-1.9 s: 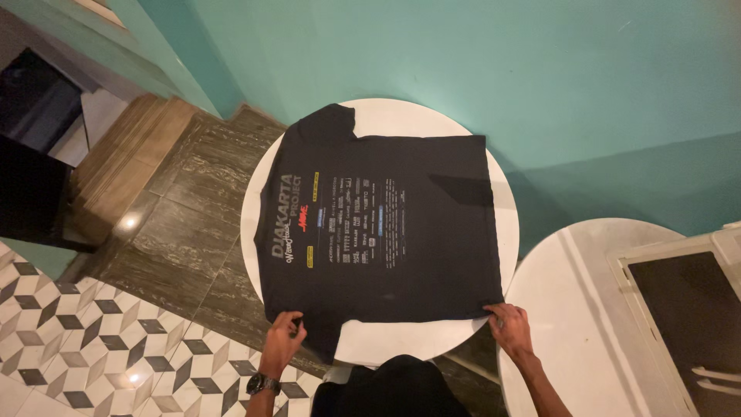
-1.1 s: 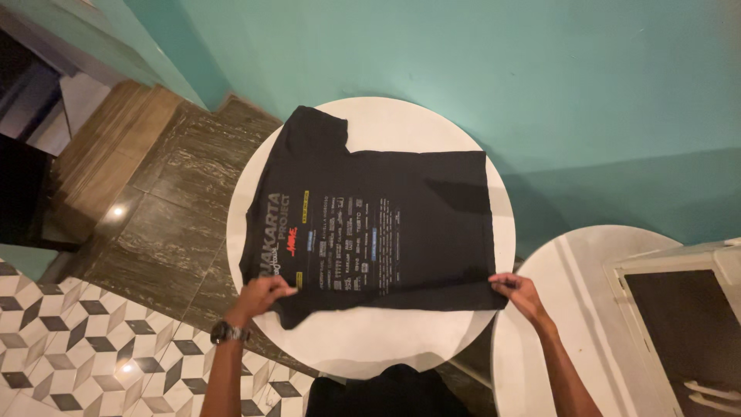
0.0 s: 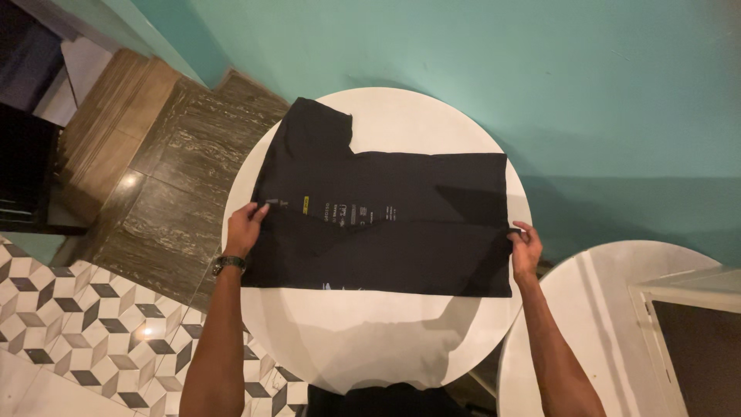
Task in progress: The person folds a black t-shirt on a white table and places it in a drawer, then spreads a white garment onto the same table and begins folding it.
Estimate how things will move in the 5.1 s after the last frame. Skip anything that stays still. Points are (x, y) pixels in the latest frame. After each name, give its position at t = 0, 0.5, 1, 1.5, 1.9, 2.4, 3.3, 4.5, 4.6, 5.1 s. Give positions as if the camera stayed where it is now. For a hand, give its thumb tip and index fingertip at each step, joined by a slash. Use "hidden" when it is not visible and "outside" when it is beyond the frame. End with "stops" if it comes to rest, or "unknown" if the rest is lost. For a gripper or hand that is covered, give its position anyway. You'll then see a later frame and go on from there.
black printed t-shirt: (379, 222) (379, 217) (380, 217) (380, 214) (379, 210) (379, 207) (379, 210) stops
left hand: (267, 206)/(259, 212) (262, 198)/(256, 201) (260, 207)/(253, 200) (247, 266)/(237, 264) (251, 259)/(246, 251) (245, 258)/(243, 251) (245, 260)/(240, 251) (254, 252)/(254, 259) (251, 252)/(250, 258) (255, 262)/(251, 264)
right hand: (510, 235)/(514, 222) (505, 229)/(511, 215) (501, 232)/(515, 219) (501, 270)/(509, 260) (498, 263)/(497, 264) (497, 227)/(500, 200) (490, 244)/(496, 249) (500, 263)/(502, 266) (502, 262)/(500, 266) (502, 267)/(504, 273)

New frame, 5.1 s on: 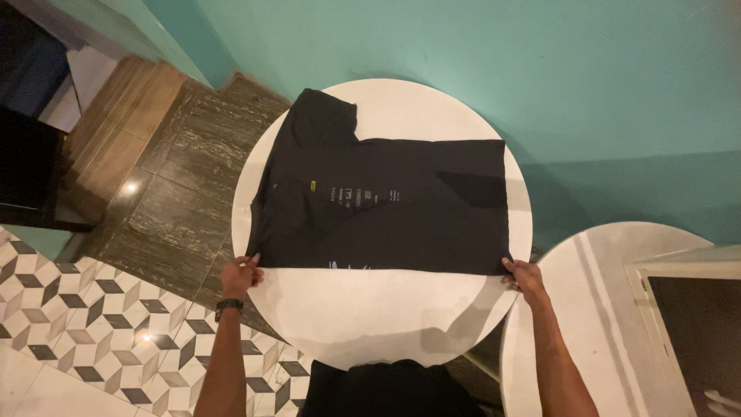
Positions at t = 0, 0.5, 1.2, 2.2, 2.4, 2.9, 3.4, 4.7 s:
black printed t-shirt: (382, 205) (380, 206) (379, 208) (376, 211) (376, 211) (376, 211) (376, 211) (367, 226)
left hand: (259, 255)/(255, 258) (263, 263)/(251, 260) (301, 275)/(294, 254) (324, 276)/(318, 255) (322, 279)/(317, 258) (333, 278)/(324, 256) (345, 285)/(341, 261) (289, 243)/(285, 217)
right hand: (502, 258)/(504, 264) (499, 261)/(503, 268) (501, 265)/(504, 273) (472, 272)/(492, 255) (472, 271)/(494, 254) (474, 256)/(488, 239) (469, 252)/(479, 233) (340, 215)/(346, 212)

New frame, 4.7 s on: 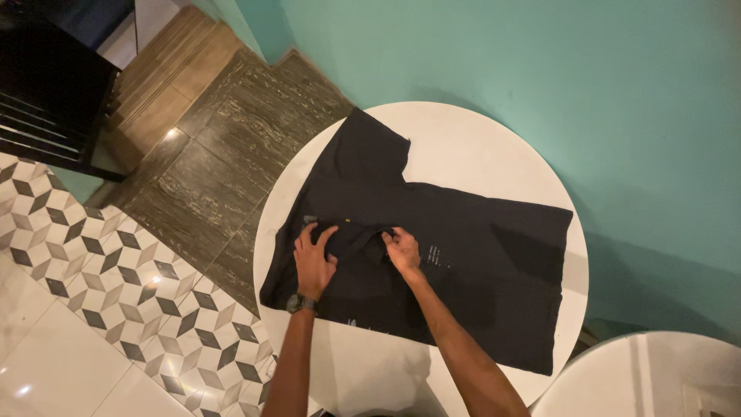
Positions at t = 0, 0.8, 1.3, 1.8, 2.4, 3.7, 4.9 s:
black printed t-shirt: (419, 259) (417, 262) (416, 257) (414, 257) (415, 244) stops
left hand: (330, 255)/(332, 227) (327, 202)/(322, 200) (332, 246)/(329, 226) (322, 260)/(307, 242) (318, 268)/(303, 250) (272, 284)/(262, 280) (338, 196)/(327, 178)
right hand: (385, 232)/(390, 229) (390, 218)/(393, 212) (345, 275)/(339, 251) (355, 242)/(357, 218) (347, 194)/(346, 174) (343, 172)/(351, 163) (390, 212)/(402, 205)

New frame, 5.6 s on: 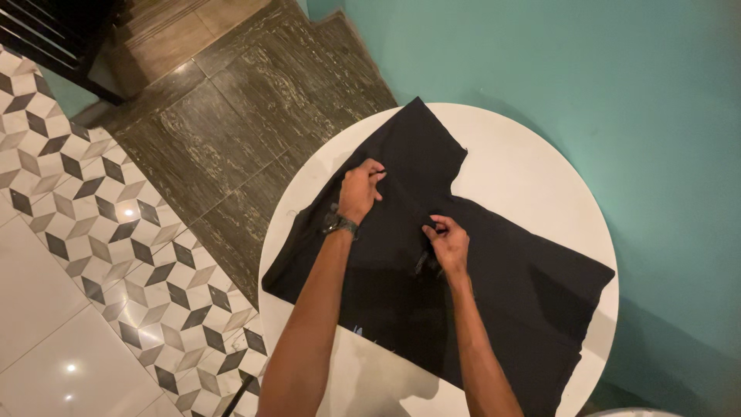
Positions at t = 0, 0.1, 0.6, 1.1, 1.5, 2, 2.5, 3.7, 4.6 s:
black printed t-shirt: (438, 272) (438, 272) (448, 269) (447, 270) (442, 267) (445, 266) (446, 271) (446, 275) (461, 277)
left hand: (380, 175)/(381, 171) (378, 179)/(378, 173) (321, 263)/(330, 253) (334, 241)/(322, 234) (330, 219)/(323, 219) (330, 257)/(318, 254) (332, 253)/(331, 258) (367, 267)/(361, 240) (413, 294)/(411, 265)
right hand: (425, 227)/(435, 217) (423, 230)/(431, 220) (391, 298)/(391, 294) (412, 268)/(411, 271) (414, 264)/(411, 267) (396, 288)/(395, 290) (401, 284)/(396, 289) (395, 295)/(413, 273) (508, 335)/(527, 320)

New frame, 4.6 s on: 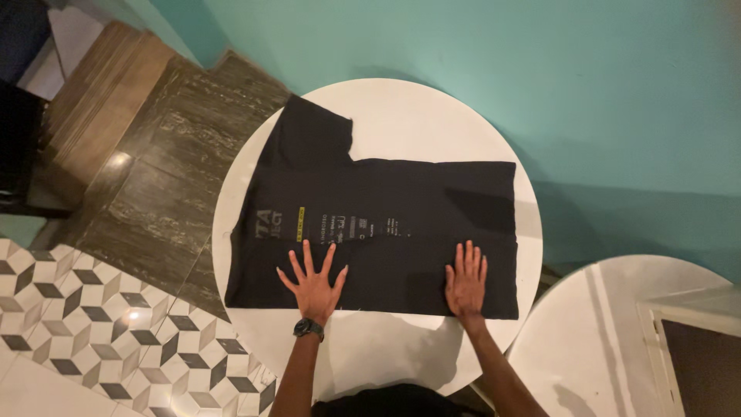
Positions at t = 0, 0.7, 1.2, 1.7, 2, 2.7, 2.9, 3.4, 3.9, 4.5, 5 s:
black printed t-shirt: (379, 235) (379, 233) (381, 239) (385, 245) (381, 248) (381, 248) (381, 248) (383, 254) (383, 254) (385, 251) (383, 277)
left hand: (345, 269)/(333, 246) (314, 263)/(302, 243) (299, 275)/(285, 256) (301, 283)/(288, 264) (319, 258)/(311, 237) (301, 219)/(296, 199) (276, 192)/(274, 176) (263, 174)/(253, 176) (263, 171)/(252, 172) (253, 174)/(247, 171) (238, 238)/(234, 233)
right hand: (449, 266)/(461, 245) (476, 273)/(493, 254) (475, 279)/(489, 259) (479, 287)/(493, 268) (477, 271)/(488, 252) (489, 226)/(500, 211) (497, 200)/(500, 181) (497, 185)/(501, 183) (500, 185)/(503, 184) (521, 200)/(522, 196) (541, 253)/(538, 249)

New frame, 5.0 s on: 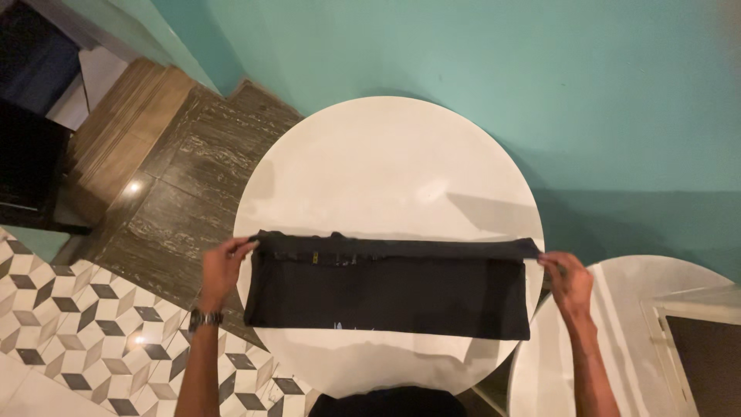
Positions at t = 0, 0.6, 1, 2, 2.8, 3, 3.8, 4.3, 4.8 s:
left hand: (252, 245)/(249, 241) (252, 297)/(253, 289) (259, 303)/(259, 296) (271, 283)/(262, 277) (253, 324)/(256, 314) (256, 357)/(269, 353) (292, 259)/(282, 237) (318, 253)/(309, 231) (364, 286)/(366, 278)
right hand: (544, 261)/(542, 258) (522, 311)/(518, 305) (519, 317)/(514, 311) (398, 288)/(398, 271) (340, 319)/(335, 314) (356, 355)/(344, 357) (468, 275)/(485, 255) (470, 258)/(489, 236) (382, 323)/(374, 303)

